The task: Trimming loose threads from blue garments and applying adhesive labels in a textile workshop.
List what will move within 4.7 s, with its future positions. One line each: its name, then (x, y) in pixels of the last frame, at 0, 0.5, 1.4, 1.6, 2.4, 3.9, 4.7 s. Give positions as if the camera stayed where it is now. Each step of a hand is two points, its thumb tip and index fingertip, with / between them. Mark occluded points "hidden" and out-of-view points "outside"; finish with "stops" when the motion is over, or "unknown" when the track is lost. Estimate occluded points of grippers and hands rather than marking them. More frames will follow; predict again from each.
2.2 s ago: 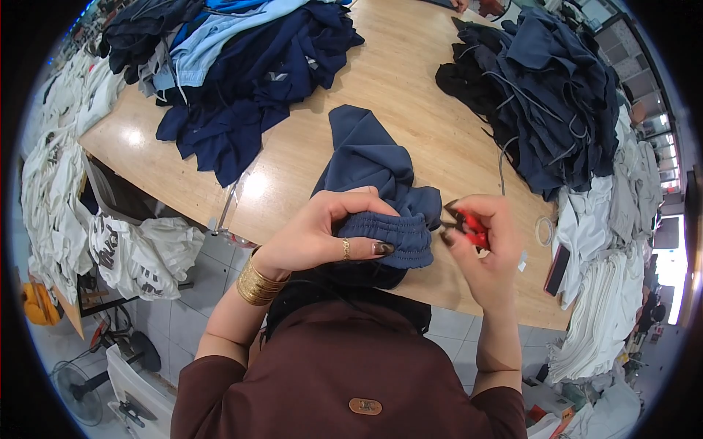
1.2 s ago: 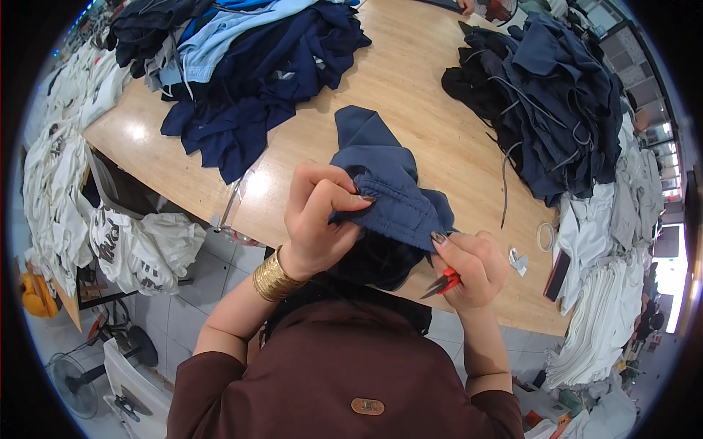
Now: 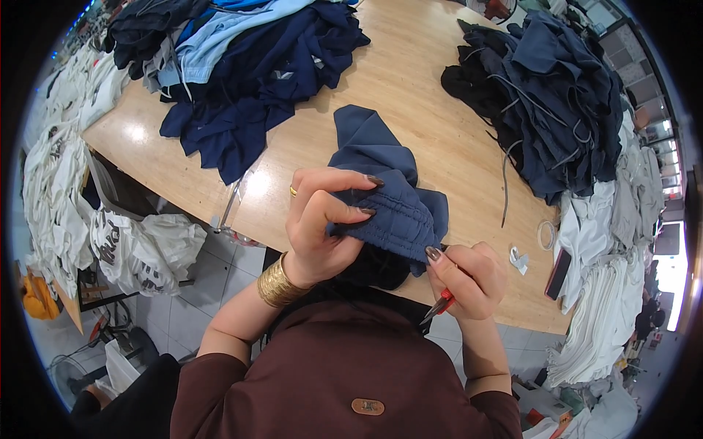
red thread snips: (440, 304) (498, 213) (487, 219) (490, 225) (489, 230) (472, 224) (567, 208)
left hand: (365, 212)/(354, 212) (390, 229)/(396, 232) (389, 212)/(400, 220) (390, 210)/(396, 222) (389, 205)/(396, 218) (366, 207)/(387, 204) (276, 173)/(301, 163)
right hand: (427, 257)/(434, 260) (452, 230)/(461, 224) (452, 212)/(463, 194) (455, 214)/(464, 202) (457, 220)/(460, 210) (440, 229)/(449, 182) (550, 203)/(541, 193)

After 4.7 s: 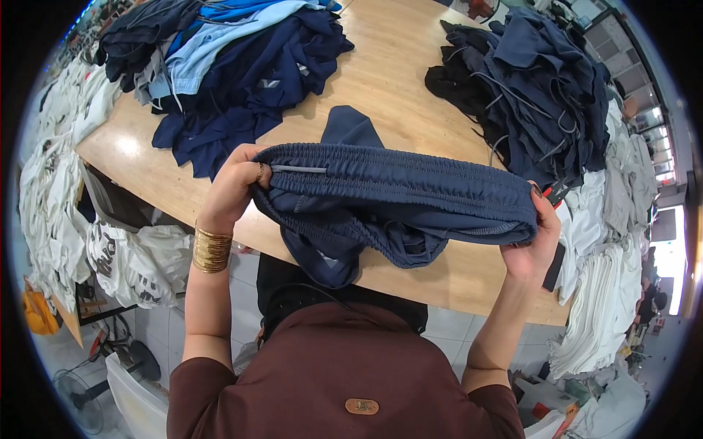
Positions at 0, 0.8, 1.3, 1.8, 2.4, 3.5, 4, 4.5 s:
slate-blue shorts: (379, 198) (374, 199) (372, 196) (379, 190) (367, 165) (364, 185) (364, 197) (355, 186)
red thread snips: (552, 196) (551, 202) (543, 200) (552, 185) (448, 241) (463, 222) (477, 228) (366, 270)
left hand: (264, 179)/(287, 168) (272, 188)/(290, 182) (286, 190)/(306, 185) (289, 166)/(316, 146) (267, 203)/(282, 170) (297, 187)/(299, 196) (279, 233)/(289, 232) (290, 174)/(311, 179)
right hand: (535, 193)/(525, 184) (536, 203)/(527, 191) (527, 200)/(521, 189) (543, 177)/(539, 169) (445, 240)/(447, 236) (446, 214)/(444, 223) (463, 223)/(458, 231) (372, 267)/(356, 259)

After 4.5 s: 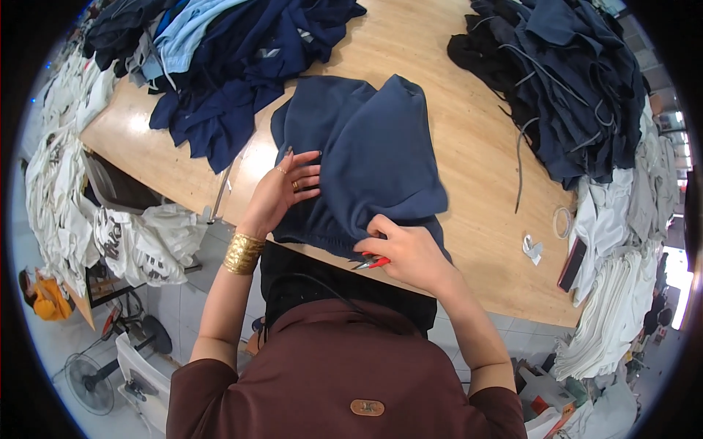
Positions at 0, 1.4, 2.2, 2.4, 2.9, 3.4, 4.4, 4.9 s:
slate-blue shorts: (365, 167) (355, 182) (351, 189) (345, 189) (344, 184) (345, 178) (360, 187) (349, 180)
red thread snips: (372, 262) (429, 259) (443, 244) (441, 236) (437, 214) (425, 226) (465, 230) (426, 242)
left hand: (291, 153)/(317, 157) (298, 183)/(301, 172) (350, 180)/(364, 174) (359, 192)/(374, 164) (373, 210)/(382, 162) (374, 203)/(370, 145) (343, 199)/(338, 156) (359, 234)/(370, 219)
right hand: (380, 258)/(362, 250) (424, 252)/(420, 245) (430, 241)/(429, 220) (403, 236)/(420, 204) (407, 209)/(423, 187) (401, 221)/(422, 207) (455, 223)/(460, 216) (425, 244)/(419, 226)

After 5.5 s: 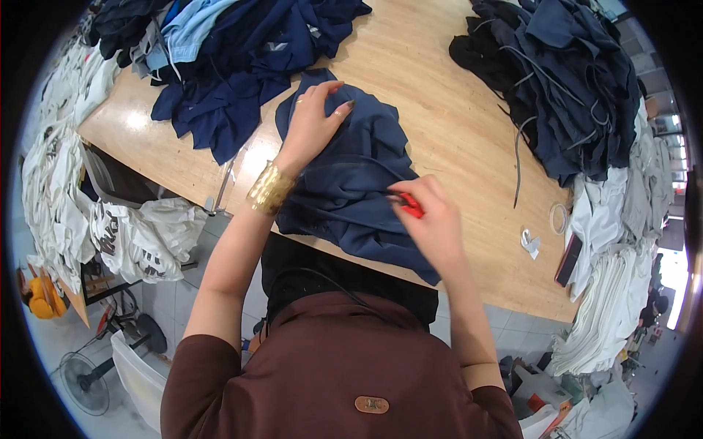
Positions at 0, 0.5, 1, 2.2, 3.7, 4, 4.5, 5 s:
slate-blue shorts: (351, 176) (358, 199) (360, 199) (371, 195) (350, 199) (348, 195) (327, 199) (326, 202)
red thread snips: (408, 203) (482, 207) (400, 152) (520, 170) (421, 194) (370, 234) (403, 206) (384, 192)
left hand: (348, 107)/(340, 85) (318, 262)/(315, 259) (347, 145)/(358, 127) (313, 159)/(315, 153) (311, 171)/(308, 168) (286, 161)/(293, 161) (298, 183)/(302, 182) (303, 198)/(306, 194)
right hand: (396, 206)/(399, 191) (464, 195)/(463, 194) (384, 160)/(393, 143) (489, 158)/(488, 161) (396, 194)/(397, 177) (360, 237)/(360, 221) (369, 203)/(366, 187) (356, 204)/(346, 187)

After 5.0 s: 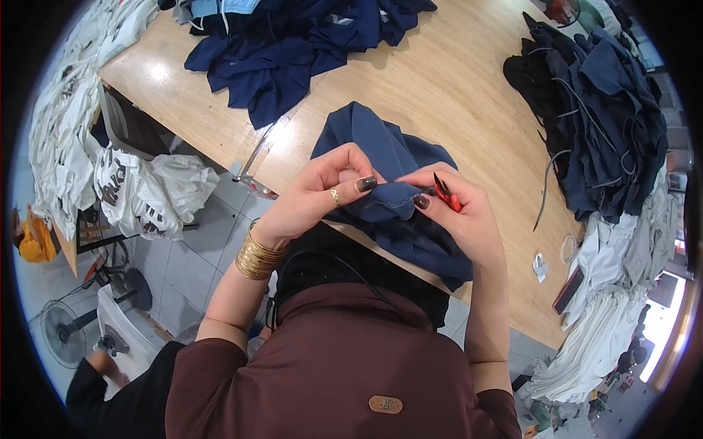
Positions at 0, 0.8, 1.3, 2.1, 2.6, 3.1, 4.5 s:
slate-blue shorts: (387, 192) (394, 188) (394, 188) (397, 187) (407, 193) (420, 194) (437, 204)
red thread snips: (446, 194) (453, 204) (453, 206) (456, 202) (487, 190) (493, 200) (491, 207)
left hand: (366, 182)/(367, 179) (408, 208)/(402, 212) (405, 202)/(396, 213) (409, 196)/(405, 216) (412, 193)/(416, 200) (434, 200)/(437, 206) (439, 199)/(441, 205)
right hand: (416, 200)/(408, 181) (425, 212)/(429, 210) (425, 219)/(431, 214) (427, 213)/(430, 205) (478, 189)/(485, 178) (495, 204)/(503, 193) (472, 237)/(476, 230)

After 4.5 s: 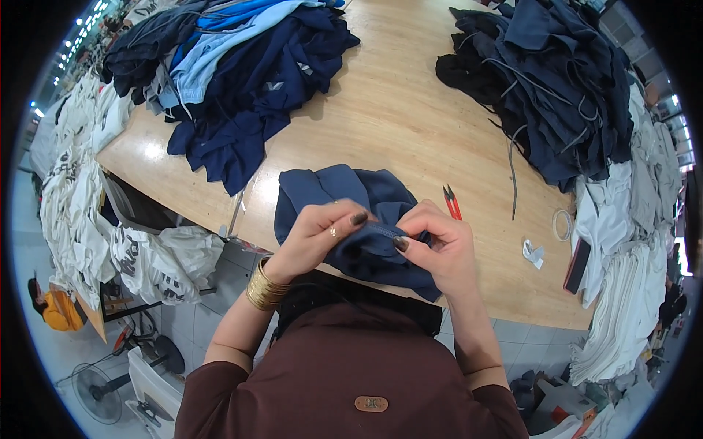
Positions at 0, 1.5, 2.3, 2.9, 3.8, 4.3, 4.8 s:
slate-blue shorts: (357, 225) (372, 225) (346, 224) (340, 236) (336, 232) (352, 228) (347, 232)
white label strip: (533, 254) (527, 254) (394, 189) (402, 202) (350, 257) (354, 192) (354, 219)
left hand: (361, 220)/(369, 224) (395, 228)/(394, 233) (391, 229)/(373, 172) (392, 220)/(400, 214) (354, 263)/(353, 259) (355, 181)/(354, 189) (359, 206)/(360, 205)
right hand: (396, 245)/(399, 239) (522, 247)/(526, 246) (391, 197)/(394, 176) (426, 165)/(427, 162) (367, 227)/(357, 221) (361, 204)/(365, 200) (361, 216)/(358, 207)

